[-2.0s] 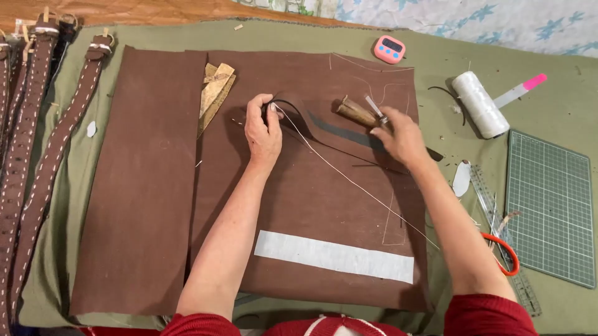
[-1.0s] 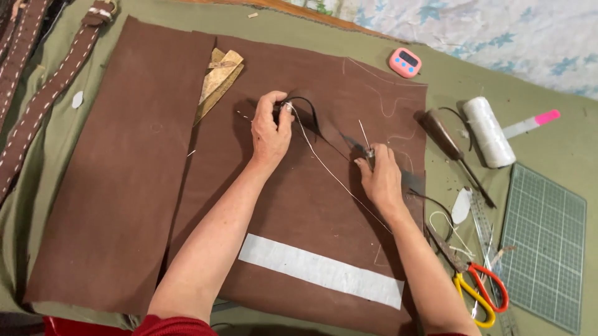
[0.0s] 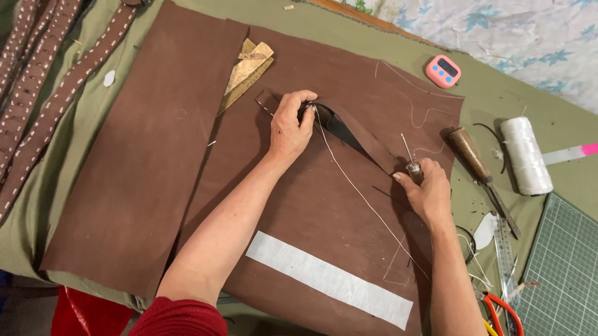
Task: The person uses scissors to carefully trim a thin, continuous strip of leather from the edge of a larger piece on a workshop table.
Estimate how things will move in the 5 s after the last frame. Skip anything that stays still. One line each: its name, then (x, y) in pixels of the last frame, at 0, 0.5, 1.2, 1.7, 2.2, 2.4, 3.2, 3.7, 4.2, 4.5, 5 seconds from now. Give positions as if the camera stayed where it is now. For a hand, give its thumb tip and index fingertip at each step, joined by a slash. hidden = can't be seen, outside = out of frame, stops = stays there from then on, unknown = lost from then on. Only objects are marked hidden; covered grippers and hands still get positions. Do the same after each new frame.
narrow tan leather strip: (251, 57) (251, 57) (251, 57) (251, 57) (251, 57) (251, 57) (251, 57) (251, 57) (259, 70) (263, 76) (334, 82)
wide tan leather strip: (247, 68) (247, 68) (247, 68) (247, 68) (263, 65) (265, 64) (271, 74) (332, 112) (330, 119) stops
partly stitched brown leather strap: (344, 126) (347, 128) (367, 154) (372, 156) stops
awl with light wooden handle: (413, 168) (426, 166) (470, 165) (428, 165) stops
long white thread: (361, 196) (362, 195) (379, 214) (376, 219) stops
left hand: (311, 107)/(314, 96) (310, 106)/(316, 95) (320, 148)/(337, 140) (261, 78)/(248, 69) (261, 79)/(253, 61) (260, 75)/(253, 68) (280, 78)/(271, 73) (356, 96)/(354, 54) (252, 79)/(258, 78) (251, 82)/(255, 74) (319, 33)/(314, 23)
right hand: (396, 178)/(414, 175) (399, 172)/(413, 163) (454, 159)/(472, 161) (413, 164)/(427, 162) (415, 163)/(426, 162) (416, 163)/(426, 161) (417, 161)/(426, 159) (417, 162)/(426, 160) (416, 162)/(426, 160) (416, 162)/(425, 159) (420, 159)/(426, 161)

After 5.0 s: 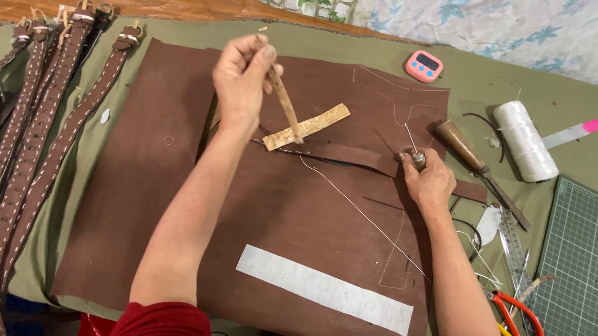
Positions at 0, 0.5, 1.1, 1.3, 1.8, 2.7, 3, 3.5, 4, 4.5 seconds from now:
scissors with red and yellow handles: (495, 299) (495, 299) (495, 299) (495, 299) (486, 303) (490, 232) (400, 107) (352, 114) (339, 111) (372, 107)
narrow tan leather strip: (281, 93) (316, 165) (310, 167) (311, 168) (317, 170) (308, 154) (316, 141) (318, 131) (326, 118) (315, 90)
awl with light wooden handle: (418, 159) (424, 161) (425, 148) (436, 146) stops
left hand: (272, 50)/(265, 41) (318, 123)/(320, 117) (309, 122)/(312, 118) (310, 122)/(312, 118) (319, 129)/(320, 125) (321, 119)/(323, 116) (316, 106)/(318, 102) (318, 99)/(317, 92) (328, 91)/(328, 82) (317, 89)/(310, 91)
right hand: (407, 156)/(415, 158) (410, 165)/(432, 146) (439, 162)/(449, 154) (469, 236)/(471, 225) outside/(501, 308) (456, 249)/(475, 221) (378, 119)/(389, 105) (333, 135)/(346, 118) (325, 140)/(339, 113) (362, 109)/(362, 108)

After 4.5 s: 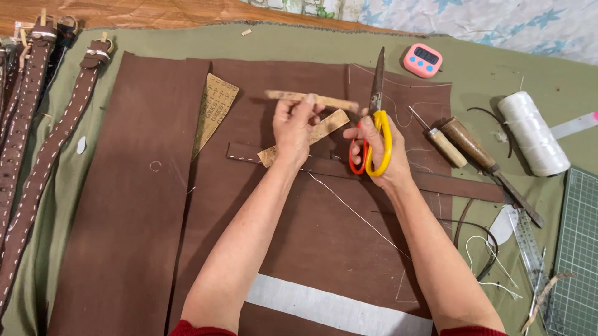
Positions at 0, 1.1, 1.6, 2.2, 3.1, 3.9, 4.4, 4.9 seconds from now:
scissors with red and yellow handles: (376, 114) (347, 126) (346, 124) (346, 123) (349, 124) (352, 127) stops
narrow tan leather strip: (311, 99) (288, 84) (305, 88) stops
left hand: (312, 94)/(304, 97) (287, 79)/(281, 86) (302, 85)/(298, 91) (304, 86)/(301, 95) (304, 86)/(297, 91) stops
right hand: (364, 115)/(363, 112) (344, 136)/(341, 128) (346, 135)/(343, 126) (344, 134)/(342, 127) (342, 135)/(341, 126) (337, 142)/(342, 132) stops

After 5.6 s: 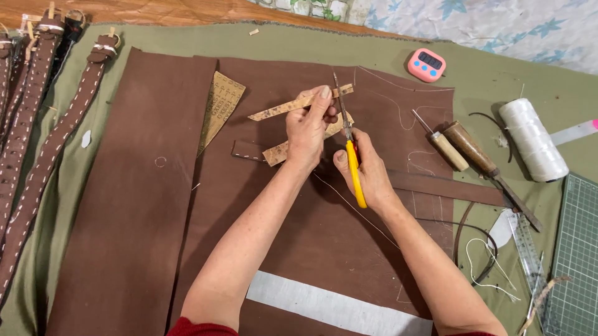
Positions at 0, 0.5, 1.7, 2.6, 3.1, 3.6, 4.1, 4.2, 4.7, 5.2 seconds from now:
scissors with red and yellow handles: (348, 136) (353, 134) (382, 123) (371, 133) (365, 136) (362, 138) stops
narrow tan leather strip: (302, 102) (299, 110) (345, 137) (329, 107) stops
left hand: (328, 88)/(328, 88) (337, 95)/(337, 94) (354, 146)/(352, 141) (330, 111)/(339, 108) (333, 113)/(336, 118) (332, 114)/(333, 120) stops
right hand: (338, 149)/(345, 132) (342, 151)/(344, 138) (358, 135)/(365, 122) (361, 152)/(364, 123) (357, 158)/(360, 130) (354, 159)/(357, 128) (353, 164)/(354, 139) (357, 163)/(356, 142) (352, 160)/(351, 140) (352, 162)/(354, 145)

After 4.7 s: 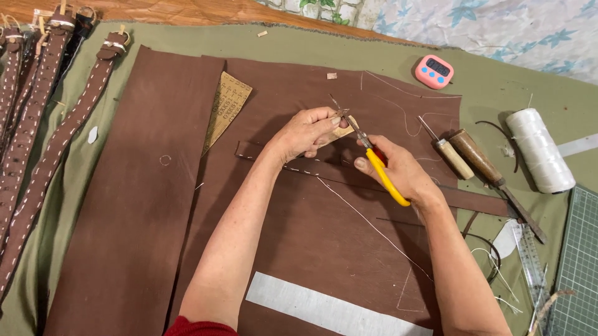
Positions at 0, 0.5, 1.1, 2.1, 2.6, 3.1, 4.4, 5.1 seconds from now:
scissors with red and yellow handles: (366, 145) (367, 147) (370, 148) (366, 150) (381, 132) (389, 130) (366, 143) (363, 143)
narrow tan leather strip: (338, 115) (338, 115) (341, 116) (339, 122) (346, 137) (357, 159) (309, 73) (310, 70)
left hand: (339, 118)/(340, 125) (340, 121)/(339, 127) (341, 123)/(340, 127) (342, 128)/(341, 132) (346, 141)/(352, 143) (351, 162)/(356, 152) (333, 101)/(329, 86) (333, 101)/(328, 95)
right hand: (357, 165)/(358, 144) (357, 167)/(360, 149) (366, 167)/(363, 150) (359, 169)/(362, 149) (364, 149)/(374, 126) (367, 154)/(377, 125) (348, 161)/(366, 129) (342, 168)/(364, 130)

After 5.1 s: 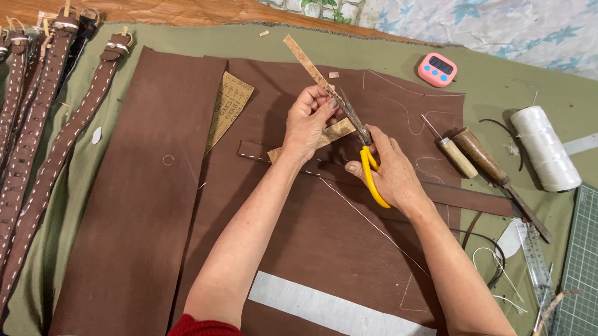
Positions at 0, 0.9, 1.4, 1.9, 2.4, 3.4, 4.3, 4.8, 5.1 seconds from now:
left hand: (335, 100)/(329, 93) (336, 104)/(331, 98) (336, 104)/(332, 98) (337, 106)/(333, 100) (336, 106)/(332, 99) (336, 107)/(331, 101) (336, 109)/(332, 105) stops
right hand: (344, 166)/(366, 128) (348, 160)/(366, 132) (349, 159)/(366, 134) (357, 162)/(366, 137) (347, 165)/(366, 138) (356, 162)/(365, 139) (360, 164)/(365, 140) stops

